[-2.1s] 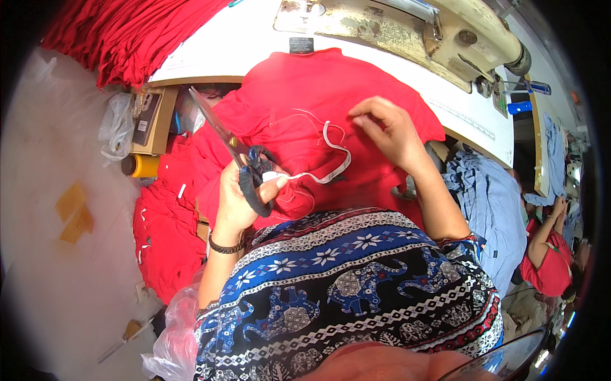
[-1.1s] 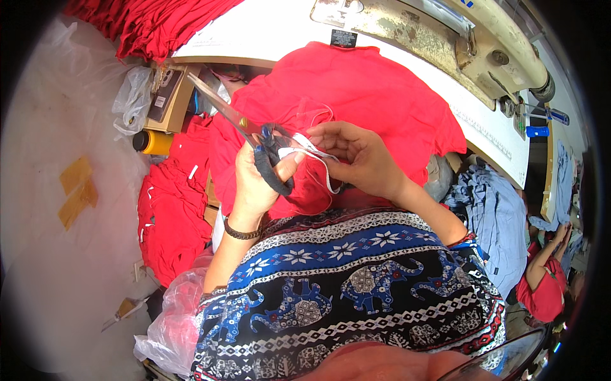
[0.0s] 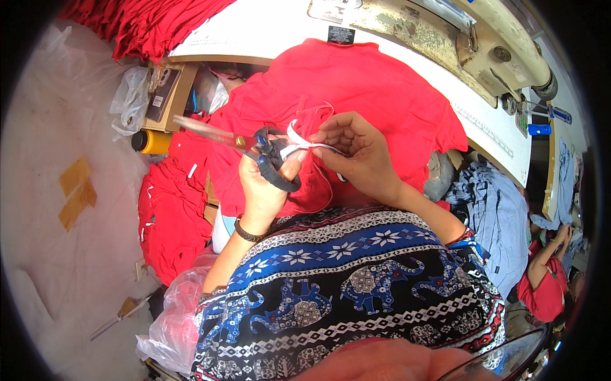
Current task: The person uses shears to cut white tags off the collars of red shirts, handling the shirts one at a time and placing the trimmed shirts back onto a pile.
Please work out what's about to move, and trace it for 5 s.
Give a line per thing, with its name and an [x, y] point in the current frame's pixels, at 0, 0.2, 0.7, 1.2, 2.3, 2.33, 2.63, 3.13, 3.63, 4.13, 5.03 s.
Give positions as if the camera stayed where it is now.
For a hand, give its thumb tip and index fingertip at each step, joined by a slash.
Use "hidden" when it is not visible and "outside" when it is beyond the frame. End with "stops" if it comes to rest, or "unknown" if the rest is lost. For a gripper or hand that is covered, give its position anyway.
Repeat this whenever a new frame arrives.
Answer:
large black-handled shears: [244, 145] [246, 147] [215, 141] [223, 137] [250, 115] [250, 115] [255, 106] [250, 168] [272, 162] [267, 163] [60, 171]
red shirt with white collar tape: [291, 160] [291, 161] [289, 159] [287, 155] [285, 157] [285, 157] [286, 159] [278, 158] [273, 161] [270, 166] [171, 128]
left hand: [303, 156]/[285, 143] [304, 156]/[284, 143] [282, 147]/[263, 136] [295, 146]/[275, 132] [302, 131]/[283, 122] [302, 130]/[283, 121] [305, 122]/[287, 114] [244, 202]/[232, 190] [260, 199]/[247, 187] [251, 201]/[245, 186] [87, 152]/[82, 155]
right hand: [319, 153]/[322, 130] [317, 154]/[319, 134] [322, 172]/[324, 146] [366, 151]/[363, 133] [313, 137]/[313, 132] [313, 136]/[312, 131] [313, 131]/[308, 128] [323, 115]/[316, 118] [313, 121]/[306, 123] [304, 129]/[300, 132] [307, 49]/[298, 34]

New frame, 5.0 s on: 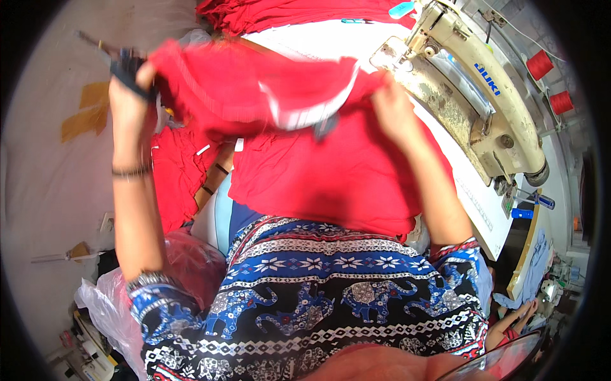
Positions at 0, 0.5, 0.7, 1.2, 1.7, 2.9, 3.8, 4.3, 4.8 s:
large black-handled shears: [116, 61] [81, 44] [139, 98] [245, 124] [182, 194] [90, 133] [278, 93] [248, 91] [47, 106]
red shirt with white collar tape: [263, 88] [399, 47] [342, 140] [307, 154] [416, 176] stops
red shirt with white collar tape: [180, 171] [180, 171] [180, 171] [180, 171] [180, 171] [138, 175] [333, 166] [327, 157] outside
left hand: [153, 63]/[146, 62] outside [159, 72]/[190, 38] [255, 124]/[251, 125] [194, 199]/[186, 205] [109, 149]/[109, 138] [291, 123]/[287, 112] [281, 118]/[276, 86] [80, 91]/[73, 71]

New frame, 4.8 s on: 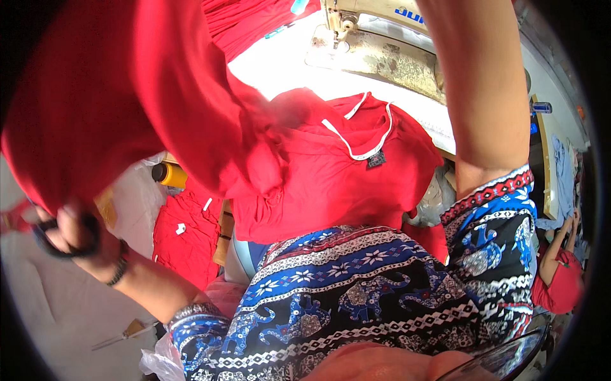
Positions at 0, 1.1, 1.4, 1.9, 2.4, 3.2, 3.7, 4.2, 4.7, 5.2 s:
large black-handled shears: [52, 231] [246, 165] [229, 167] [249, 180] [238, 176] [255, 197] [250, 179] [225, 194] [223, 208] [218, 213]
red shirt with white collar tape: [143, 95] [292, 166] [282, 174] [280, 174] [278, 171] [286, 171] [278, 170] stops
left hand: [72, 209]/[59, 197] [289, 182]/[277, 174] [278, 181]/[266, 170] [282, 180]/[263, 175] [282, 184]/[264, 176] [295, 218]/[279, 206] [289, 192]/[272, 182] [279, 192]/[256, 182] [274, 195]/[251, 187] [268, 194]/[249, 189]

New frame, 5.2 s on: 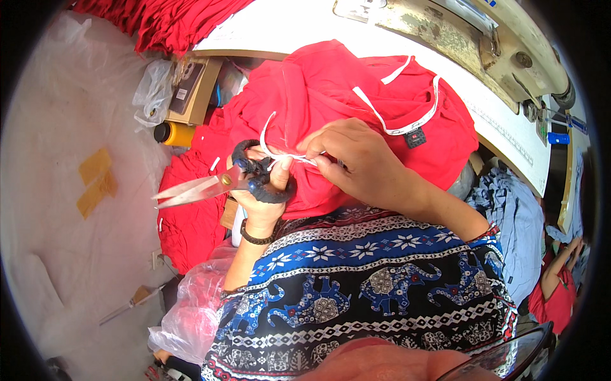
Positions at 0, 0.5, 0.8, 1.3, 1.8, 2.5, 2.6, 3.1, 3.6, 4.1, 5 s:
large black-handled shears: [229, 181] [199, 178] [221, 165] [235, 183] [232, 172] [237, 130] [238, 127] [249, 129] [258, 123] [252, 168] [286, 162]
red shirt with white collar tape: [301, 129] [292, 132] [292, 131] [294, 132] [293, 132] [295, 134] [292, 134] [292, 138] [291, 138] [286, 137] [278, 138]
left hand: [288, 159]/[266, 153] [272, 158]/[249, 154] [288, 151]/[263, 147] [292, 153]/[266, 148] [295, 156]/[264, 147] [288, 141]/[263, 126] [289, 140]/[265, 123] [291, 140]/[268, 130] [295, 132]/[272, 126] [249, 200]/[243, 187] [277, 200]/[265, 195]
right hand: [316, 165]/[315, 157] [345, 154]/[356, 141] [313, 155]/[307, 136] [311, 153]/[306, 145] [313, 156]/[310, 145] [307, 141]/[306, 126] [306, 142]/[303, 128] [309, 134]/[302, 123] [304, 135]/[302, 126] [310, 111]/[304, 112] [307, 134]/[301, 130]

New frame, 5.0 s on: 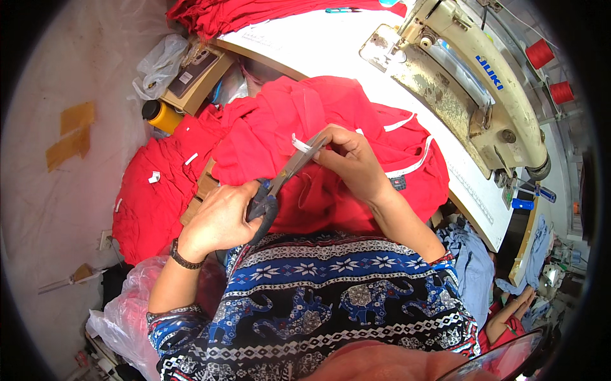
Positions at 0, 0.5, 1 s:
large black-handled shears: [284, 177] [252, 174] [226, 172]
left hand: [267, 210]/[255, 203] [280, 219]/[263, 194] [260, 196]/[245, 167]
right hand: [314, 157]/[309, 152] [324, 130]/[324, 137] [312, 134]/[290, 115]

